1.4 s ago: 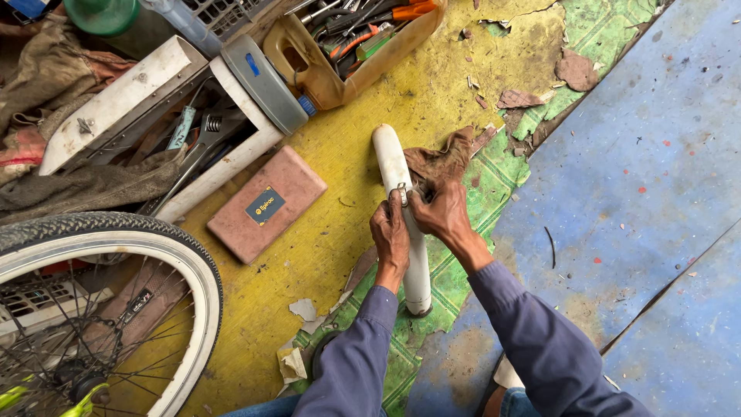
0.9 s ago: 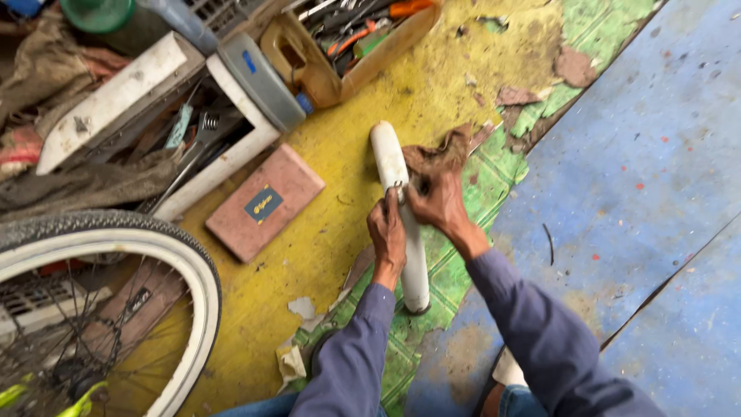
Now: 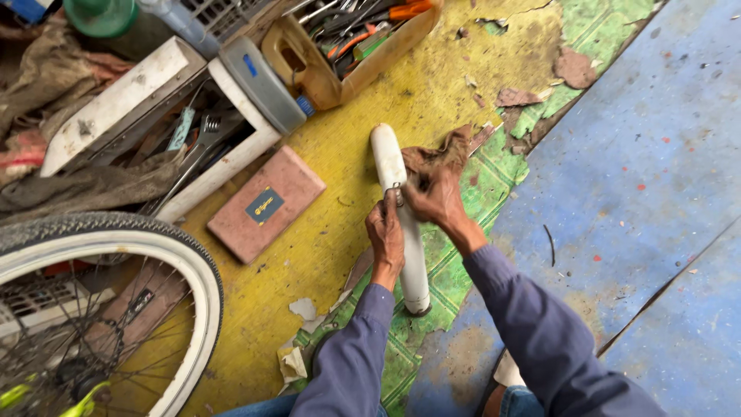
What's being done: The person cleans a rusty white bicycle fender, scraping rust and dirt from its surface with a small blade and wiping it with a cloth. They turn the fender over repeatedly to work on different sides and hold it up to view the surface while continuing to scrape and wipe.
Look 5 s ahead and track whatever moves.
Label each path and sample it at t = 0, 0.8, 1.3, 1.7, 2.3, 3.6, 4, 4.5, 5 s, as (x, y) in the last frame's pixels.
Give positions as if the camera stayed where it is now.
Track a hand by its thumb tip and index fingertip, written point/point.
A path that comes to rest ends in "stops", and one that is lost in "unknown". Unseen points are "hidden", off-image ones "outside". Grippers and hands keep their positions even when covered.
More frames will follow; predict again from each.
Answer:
left hand: (389, 188)/(402, 208) (389, 187)/(402, 211) (393, 185)/(404, 207) (394, 185)/(406, 206) (393, 182)/(405, 206) (391, 183)/(404, 203) (389, 181)/(402, 203) (387, 181)/(404, 198) (392, 175)/(407, 186)
right hand: (404, 182)/(416, 197) (406, 186)/(419, 198) (405, 186)/(419, 199) (410, 182)/(419, 192) (406, 186)/(415, 195) (404, 180)/(412, 188) (401, 180)/(406, 183) (406, 192)/(416, 201) (415, 183)/(417, 190)

